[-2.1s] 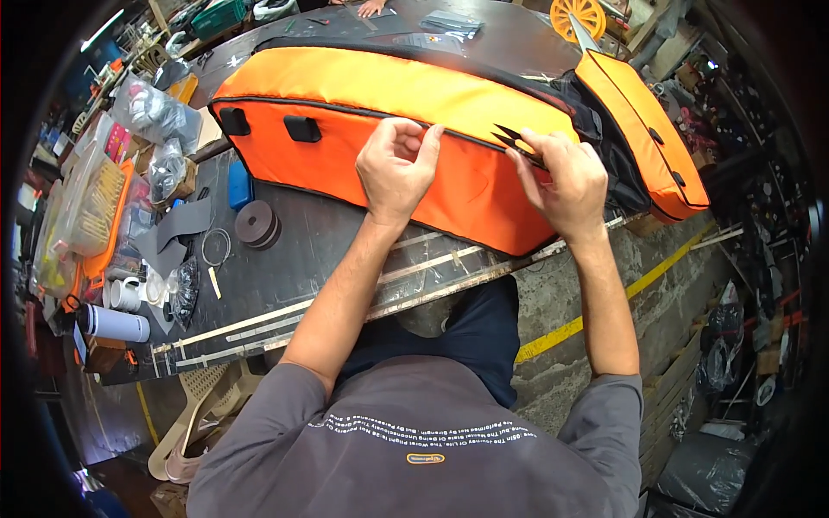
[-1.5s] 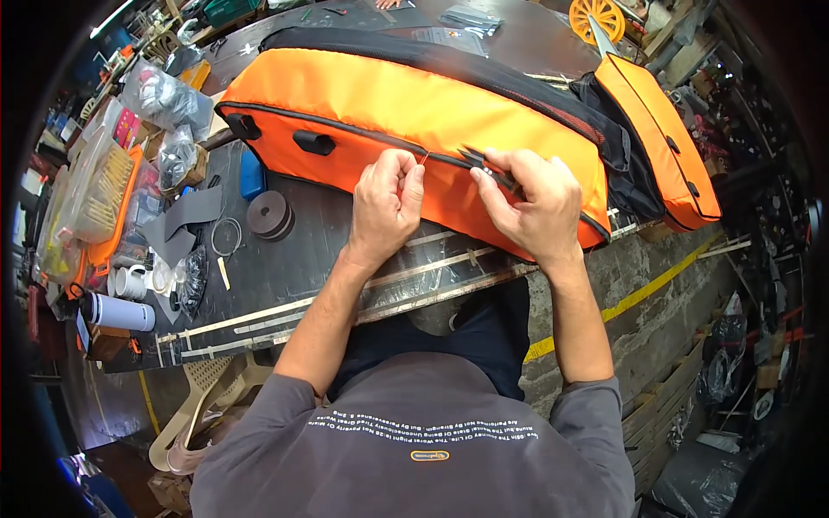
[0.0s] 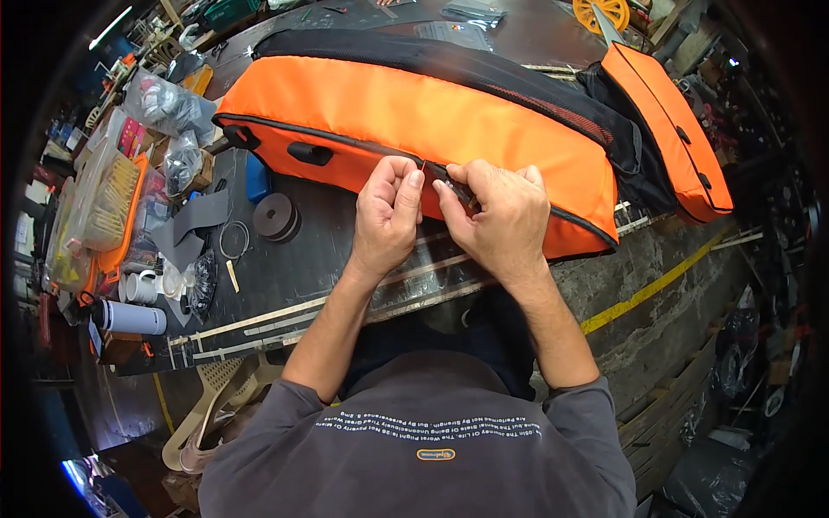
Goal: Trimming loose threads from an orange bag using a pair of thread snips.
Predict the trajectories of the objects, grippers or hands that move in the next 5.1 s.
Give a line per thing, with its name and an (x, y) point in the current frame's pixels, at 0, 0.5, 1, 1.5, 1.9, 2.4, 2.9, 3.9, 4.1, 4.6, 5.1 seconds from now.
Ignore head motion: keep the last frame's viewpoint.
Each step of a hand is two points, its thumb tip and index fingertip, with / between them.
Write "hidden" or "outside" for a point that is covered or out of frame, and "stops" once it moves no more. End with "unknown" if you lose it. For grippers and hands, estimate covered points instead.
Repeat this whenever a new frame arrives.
large orange bag with black piping: (417, 135) (415, 137) (415, 137) (411, 136) (407, 134) (405, 134) (407, 134) (400, 134) (400, 134) (395, 133) (391, 134)
thread snips: (456, 189) (490, 172) (489, 150) (465, 145) (445, 152) (434, 151) (430, 151) (453, 150) (446, 148) (401, 142) (399, 145)
left hand: (417, 171)/(419, 179) (383, 149)/(376, 157) (399, 131)/(398, 125) (392, 120)/(396, 116) (390, 129)/(394, 122) (389, 129)/(395, 123) (394, 132)/(397, 124) (359, 113)/(352, 111) (347, 116)/(341, 112) (358, 116)/(354, 115) (355, 114)/(353, 117)
right hand: (440, 185)/(459, 181) (465, 175)/(483, 159) (468, 152)/(485, 141) (448, 148)/(469, 138) (433, 152)/(453, 145) (426, 153)/(443, 148) (420, 150)/(439, 146) (436, 150)/(452, 137) (430, 152)/(448, 141) (388, 145)/(408, 139) (384, 147)/(403, 142)

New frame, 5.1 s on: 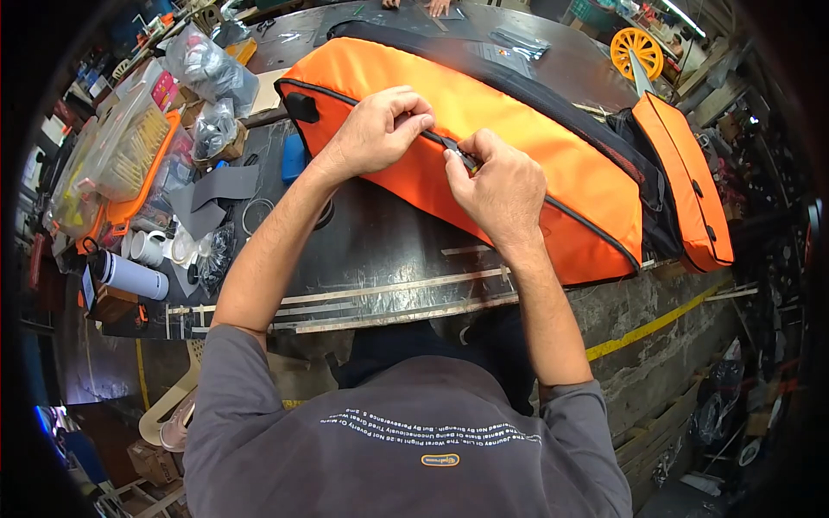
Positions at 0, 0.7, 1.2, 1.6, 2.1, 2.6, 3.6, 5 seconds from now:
large orange bag with black piping: (456, 145) (453, 146) (455, 146) (448, 144) (460, 146) (472, 146) (465, 140) (474, 142)
thread snips: (462, 157) (440, 143) (443, 145) (531, 138) (558, 150) (569, 134) (570, 143) (571, 120)
left hand: (425, 118)/(420, 120) (415, 109)/(413, 114) (412, 110)/(410, 115) (407, 111)/(398, 120) (438, 137)/(432, 128) (462, 136)/(449, 134) (325, 106)/(311, 97) (490, 147)/(481, 140)
right hand: (449, 155)/(467, 155) (429, 144)/(447, 142) (429, 144)/(448, 142) (505, 127)/(519, 118) (539, 145)/(552, 139) (554, 123)/(561, 121) (555, 134)/(561, 131) (558, 115)/(562, 111)

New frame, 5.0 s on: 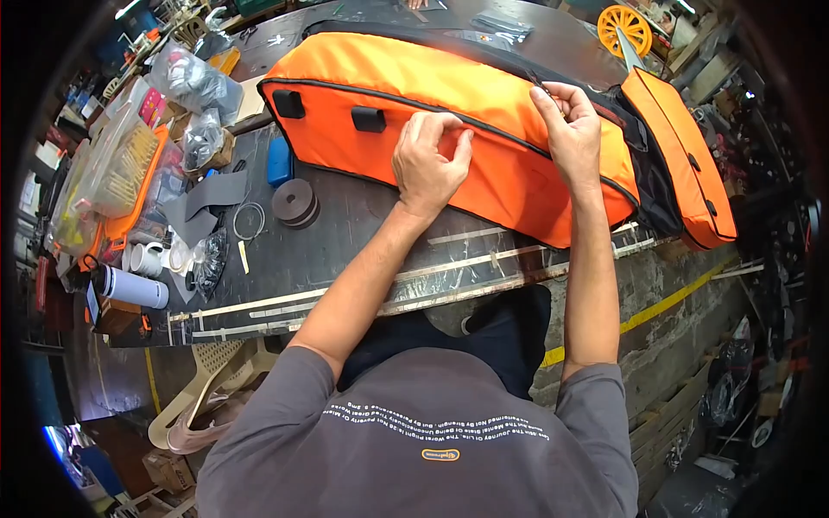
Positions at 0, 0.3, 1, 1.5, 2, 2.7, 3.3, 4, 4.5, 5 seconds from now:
large orange bag with black piping: (447, 127) (449, 126) (453, 123) (463, 119) (457, 118) (459, 134) stops
thread snips: (547, 95) (548, 116) (556, 129) hidden hidden (618, 256) (600, 284) (594, 276) stops
left hand: (465, 130)/(455, 124) (478, 146)/(471, 142) (474, 125)/(475, 125) (432, 105)/(412, 79) (444, 81)/(419, 49) (583, 243)/(575, 234) (579, 236)/(575, 233) (578, 246)/(573, 247) stops
right hand: (532, 90)/(537, 87) (524, 125)/(546, 103) (536, 136)/(559, 120) (652, 147)/(632, 150) (619, 164)/(605, 178) (613, 245)/(622, 237) (589, 271)/(608, 266) (588, 263)/(599, 262) stops

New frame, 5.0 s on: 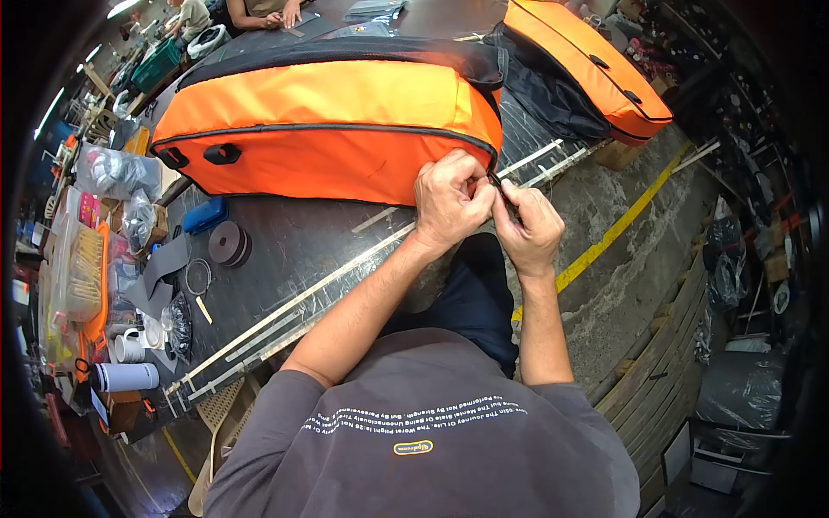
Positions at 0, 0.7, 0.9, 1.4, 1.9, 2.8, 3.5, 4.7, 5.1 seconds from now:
thread snips: (506, 199) (506, 198) (543, 184) (541, 174) (538, 170) (532, 162) (507, 126) (475, 146) (503, 139)
left hand: (481, 179)/(475, 182) (479, 182)/(473, 187) (450, 176)/(449, 189) (449, 153)/(452, 149) (469, 109)/(468, 109) (397, 97)/(391, 119) (454, 130)/(453, 122) (433, 105)/(434, 110) (350, 111)/(347, 142)
right hand: (496, 192)/(504, 184) (495, 188)/(507, 182) (518, 178)/(533, 163) (514, 163)/(511, 161) (513, 153)/(516, 142) (505, 156)/(521, 143) (482, 114)/(478, 122) (457, 141)/(476, 140) (468, 136)/(488, 122)

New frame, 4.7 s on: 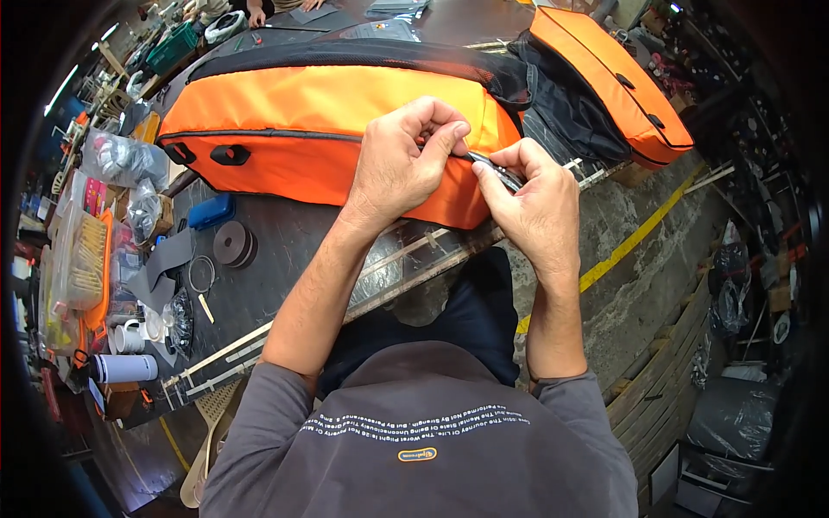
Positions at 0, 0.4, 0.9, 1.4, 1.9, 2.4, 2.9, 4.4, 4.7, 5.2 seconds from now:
large orange bag with black piping: (343, 132) (344, 133) (344, 128) (343, 126) (343, 125) (344, 123) (339, 117) stops
thread snips: (497, 172) (528, 167) (536, 131) (544, 126) (545, 123) (453, 131) (373, 108) (380, 113) (375, 121) (366, 123)
left hand: (458, 126)/(458, 130) (367, 126)/(362, 158) (468, 282)/(466, 273) (335, 113)/(332, 113) (338, 109)/(336, 113) (338, 117)/(336, 121) (345, 99)/(344, 102) (326, 124)/(313, 112) (334, 120)/(328, 114) (337, 118)/(330, 117)
right hand: (479, 166)/(500, 166) (492, 161)/(514, 147) (502, 119)/(524, 113) (512, 113)/(523, 114) (513, 112)/(525, 114) (422, 129)/(440, 107) (360, 100)/(358, 97) (360, 116)/(370, 105) (357, 122)/(374, 113) (350, 124)/(371, 118)

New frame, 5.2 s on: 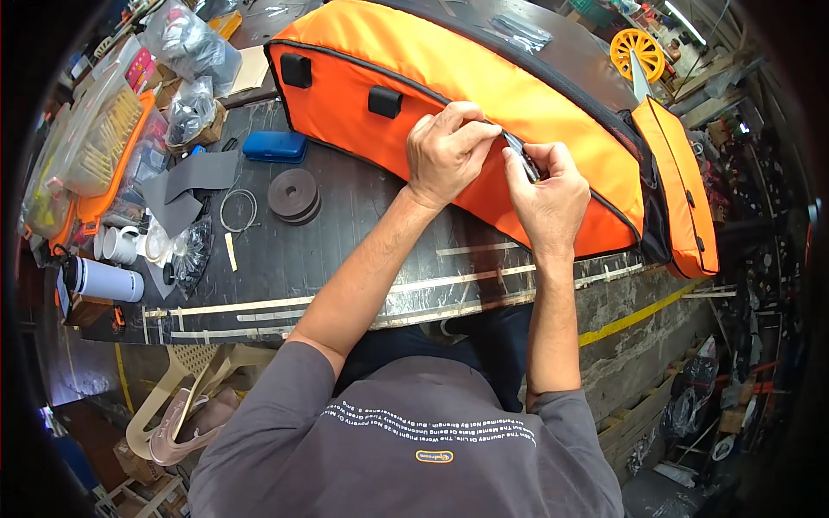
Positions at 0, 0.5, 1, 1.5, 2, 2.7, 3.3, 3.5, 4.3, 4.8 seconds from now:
large orange bag with black piping: (456, 122) (451, 113) (467, 115) (501, 119) (517, 138) (520, 127) (529, 134) (528, 133) (500, 131) (516, 130)
thread snips: (522, 157) (598, 211) (582, 209) (567, 208) (552, 207) (501, 187) (535, 182) (548, 190) (505, 245) (544, 188)
left hand: (492, 133)/(490, 130) (362, 64)/(358, 34) (317, 78)/(313, 87) (374, 96)/(362, 118) (371, 136)/(354, 152) (405, 172)/(415, 150) (391, 169)/(409, 153) (372, 183)/(387, 159) (380, 205)/(350, 205) (413, 116)/(374, 126)
right hand: (508, 150)/(527, 154) (575, 188)/(593, 181) (638, 161)/(629, 163) (595, 170)/(587, 176) (530, 189)/(542, 198) (488, 175)/(500, 151) (531, 175)/(564, 138) (537, 180)/(584, 144) (490, 226)/(493, 232) (535, 169)/(547, 155)

